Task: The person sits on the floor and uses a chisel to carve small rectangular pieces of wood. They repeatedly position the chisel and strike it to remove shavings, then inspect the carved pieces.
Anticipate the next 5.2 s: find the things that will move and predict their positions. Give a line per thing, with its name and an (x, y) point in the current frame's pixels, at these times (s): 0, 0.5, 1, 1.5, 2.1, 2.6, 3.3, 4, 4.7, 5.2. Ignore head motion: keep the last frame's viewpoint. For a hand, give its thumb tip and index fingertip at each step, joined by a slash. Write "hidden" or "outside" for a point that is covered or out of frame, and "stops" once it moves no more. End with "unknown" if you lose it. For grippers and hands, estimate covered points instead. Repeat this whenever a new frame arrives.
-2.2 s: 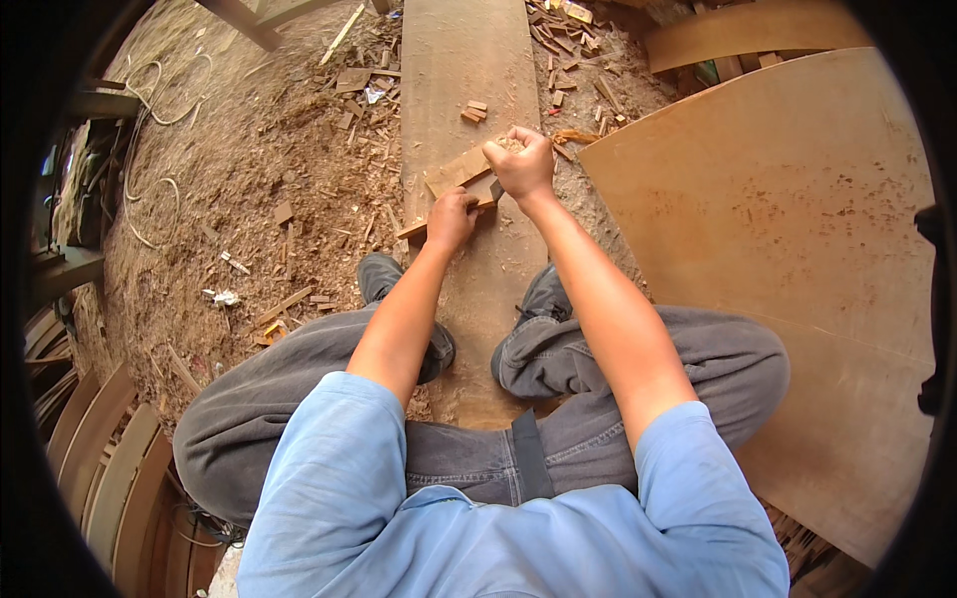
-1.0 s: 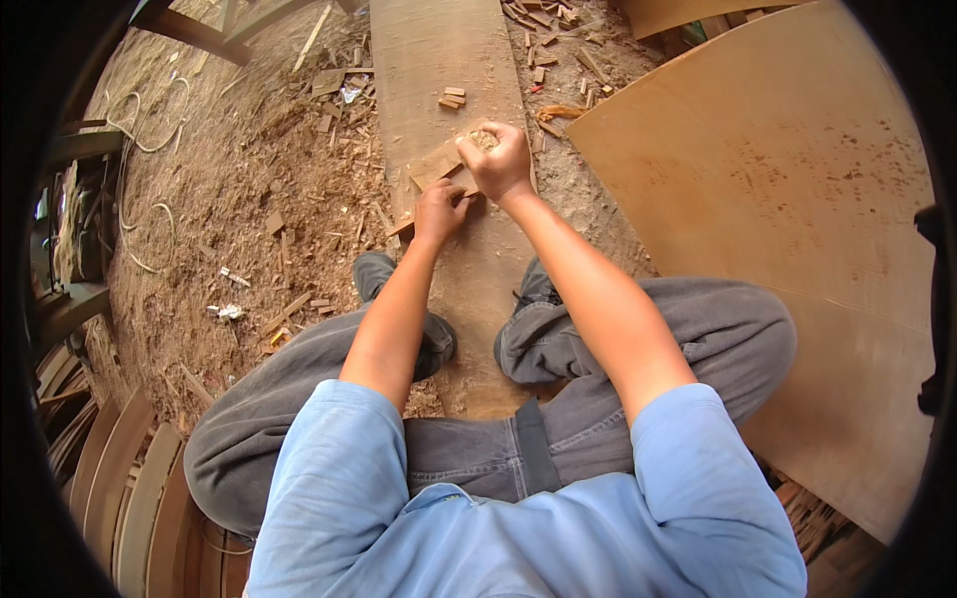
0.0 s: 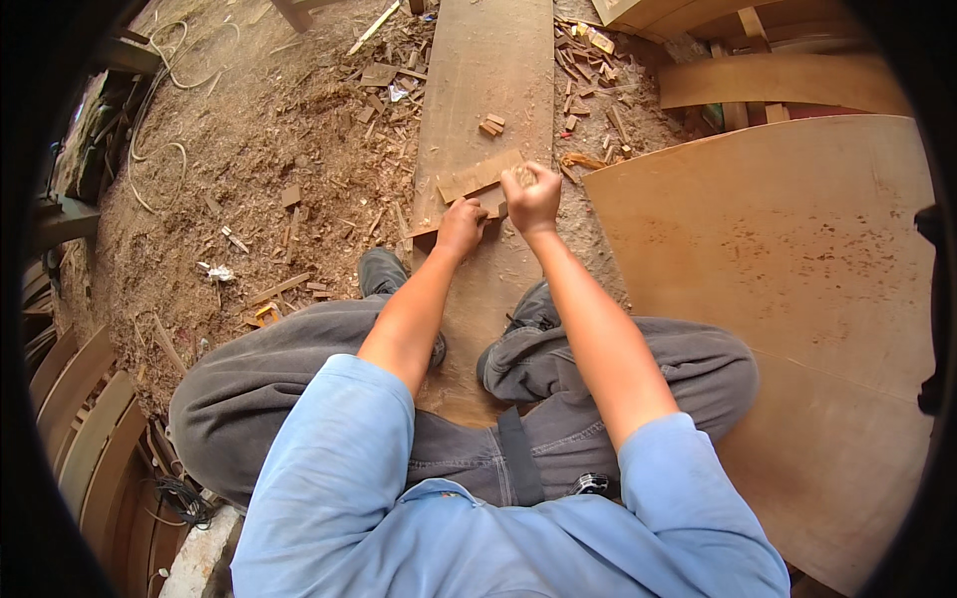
chisel with worn wooden handle: (517, 188) (519, 194) (516, 176) (507, 181) (519, 180) (532, 158) (523, 177) stops
narrow wooden strip: (453, 221) (455, 222) (456, 216) (453, 218) (458, 223) (459, 197) (466, 220) stops
left hand: (484, 220)/(486, 217) (486, 221)/(487, 215) (487, 212)/(490, 205) (487, 218)/(489, 215) (489, 221)/(489, 222) (497, 192)/(501, 189) (499, 211)/(497, 211) (491, 217)/(495, 215) (491, 220)/(496, 217) (492, 211)/(497, 208)
right hand: (506, 175)/(510, 185) (517, 171)/(524, 185) (511, 154)/(520, 165) (495, 171)/(504, 179) (505, 173)/(511, 181) (531, 138)/(531, 151) (515, 154)/(519, 167) (511, 159)/(516, 168) (507, 167)/(510, 176) (513, 156)/(514, 165)

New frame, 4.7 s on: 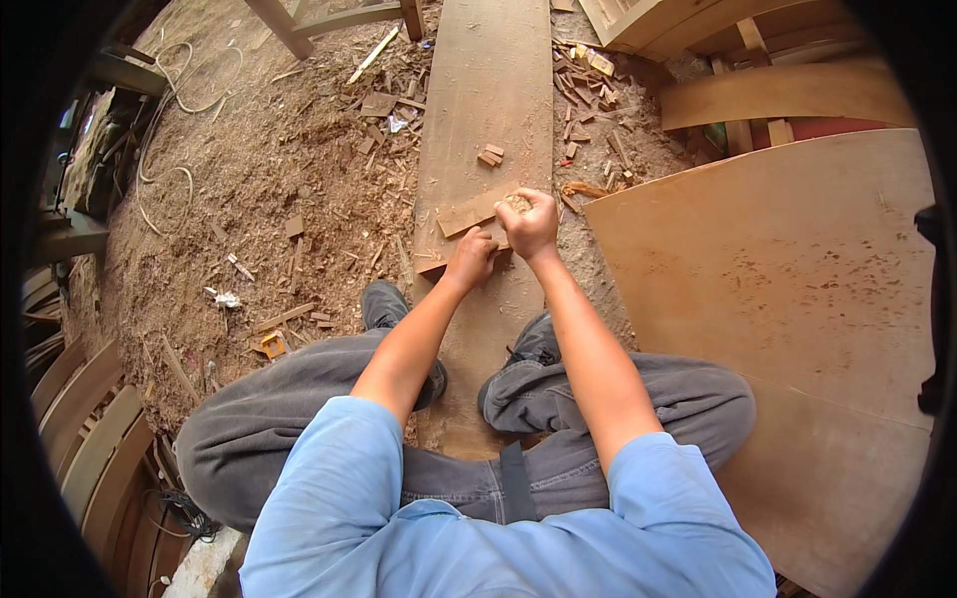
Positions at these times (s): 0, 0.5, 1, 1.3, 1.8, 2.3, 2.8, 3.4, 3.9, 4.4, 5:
chisel with worn wooden handle: (514, 214) (518, 215) (531, 177) (515, 211) (530, 176) (520, 225) (515, 274) (524, 285) (524, 285) (523, 284) (538, 275)
narrow wooden strip: (461, 254) (460, 252) (466, 219) (462, 255) (464, 222) (461, 261) stops
left hand: (492, 251)/(497, 249) (493, 243)/(498, 239) (508, 214)/(508, 214) (492, 251)/(497, 247) (502, 214)/(503, 213) (491, 250)/(492, 244) (487, 244)/(483, 235) (489, 245)/(485, 238) (490, 246)/(486, 238) (486, 251)/(482, 240) (482, 253)/(483, 244)
right hand: (503, 202)/(507, 210) (509, 191)/(511, 200) (527, 160)/(528, 172) (507, 196)/(511, 205) (523, 167)/(529, 181) (522, 199)/(523, 211) (538, 236)/(539, 241) (572, 232)/(575, 225) (508, 165)/(519, 157) (538, 258)/(560, 251) (535, 257)/(561, 231)

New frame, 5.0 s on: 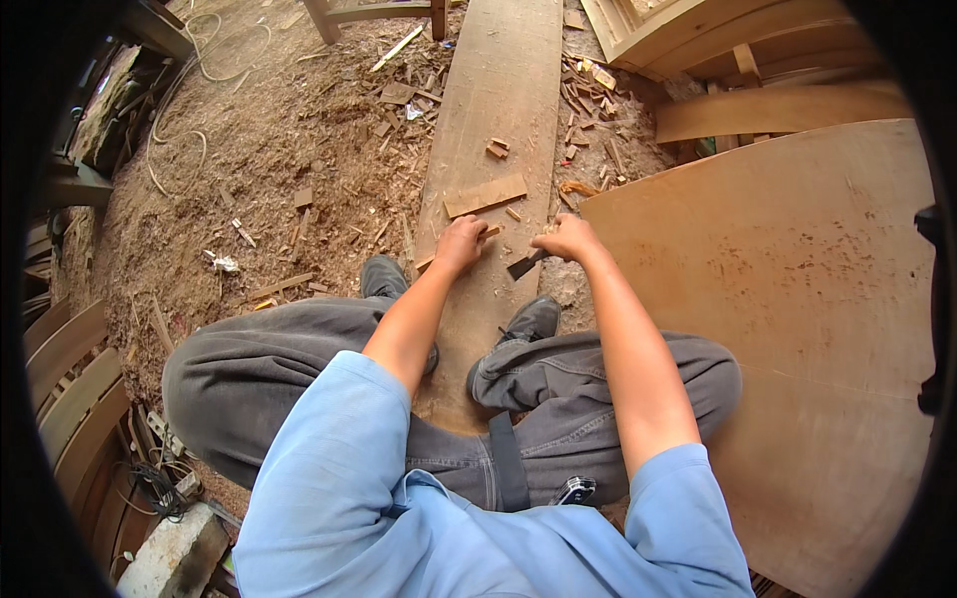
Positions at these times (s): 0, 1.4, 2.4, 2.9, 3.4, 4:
chisel with worn wooden handle: (535, 257) (533, 256) (520, 228) (516, 217) (511, 198) (506, 200)
narrow wooden strip: (458, 248) (494, 217) (449, 244) stops
left hand: (481, 239)/(482, 231) (492, 202)/(463, 179) (458, 246)/(459, 242) (473, 242)/(472, 237) stops
right hand: (532, 243)/(558, 223) (500, 218)/(513, 222) (516, 197)/(518, 209) (512, 188)/(506, 198) (504, 172)/(505, 192) (500, 172)/(499, 190)

